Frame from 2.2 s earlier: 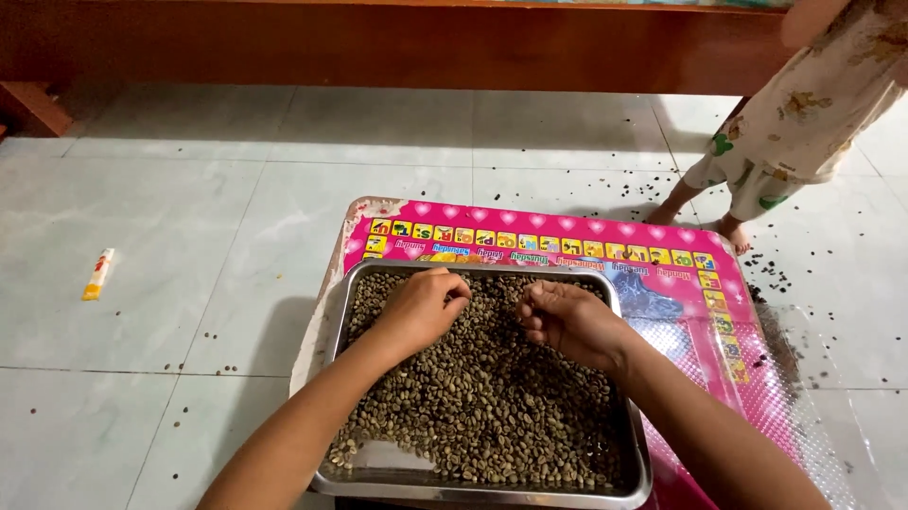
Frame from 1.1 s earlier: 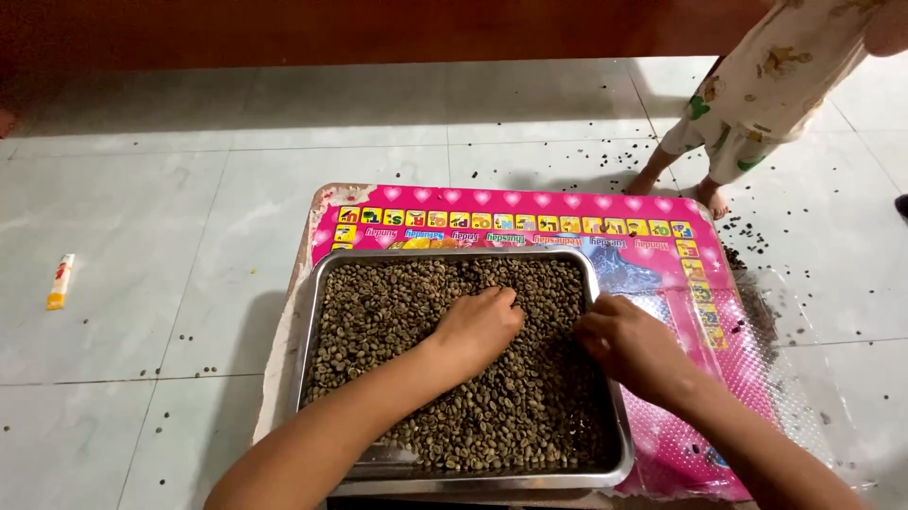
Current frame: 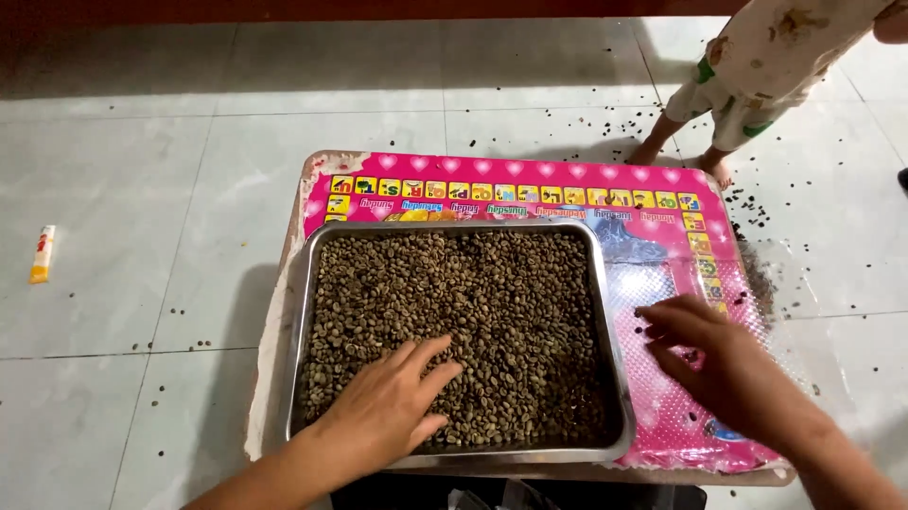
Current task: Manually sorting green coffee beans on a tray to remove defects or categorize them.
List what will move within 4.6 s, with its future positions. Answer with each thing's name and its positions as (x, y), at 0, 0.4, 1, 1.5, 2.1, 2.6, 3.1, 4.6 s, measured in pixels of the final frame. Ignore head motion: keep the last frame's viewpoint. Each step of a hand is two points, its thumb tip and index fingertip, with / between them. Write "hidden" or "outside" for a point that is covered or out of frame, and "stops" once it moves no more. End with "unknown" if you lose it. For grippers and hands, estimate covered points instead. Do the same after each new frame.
left hand: (436, 417)/(452, 369) (455, 405)/(464, 317) (389, 357)/(397, 330) (416, 356)/(419, 340) (450, 332)/(453, 325) (408, 345)/(416, 331) (416, 335)/(419, 331) (588, 294)/(595, 281)
right hand: (653, 354)/(630, 322) (518, 389)/(497, 289) (562, 346)/(550, 343) (506, 402)/(498, 399) (512, 306)/(497, 309) (494, 330)/(490, 326) (490, 332)/(477, 342) (600, 268)/(560, 277)

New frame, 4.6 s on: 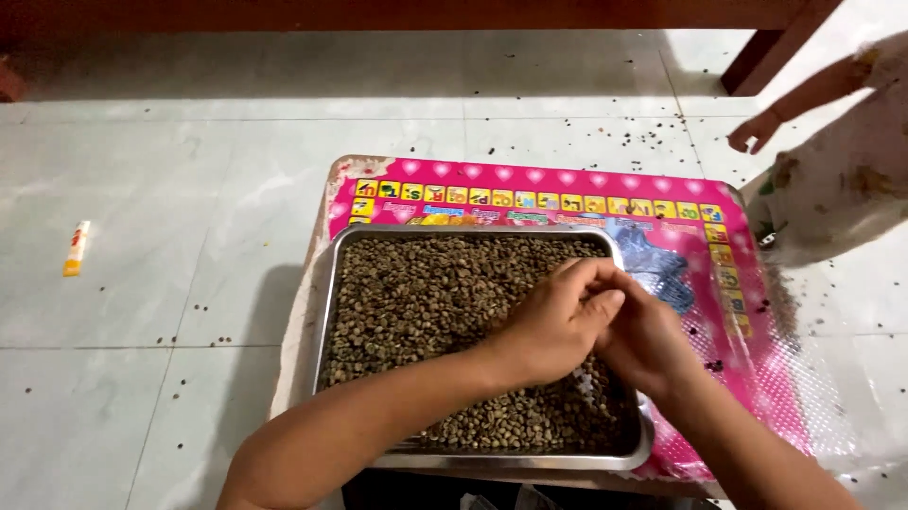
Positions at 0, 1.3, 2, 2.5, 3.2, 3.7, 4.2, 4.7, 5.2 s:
left hand: (618, 299)/(625, 287) (409, 361)/(417, 352) (406, 359)/(410, 356) (322, 387)/(328, 373) (488, 379)/(523, 347) (370, 431)/(359, 381) (468, 394)/(447, 307) (497, 395)/(514, 394) (442, 349)/(459, 345)
right hand: (626, 274)/(585, 283) (566, 392)/(542, 391) (489, 393)/(472, 385) (705, 325)/(700, 315) (661, 372)/(646, 356) (609, 363)/(589, 343) (531, 351)/(513, 338) (610, 362)/(592, 346) (582, 356)/(568, 348)

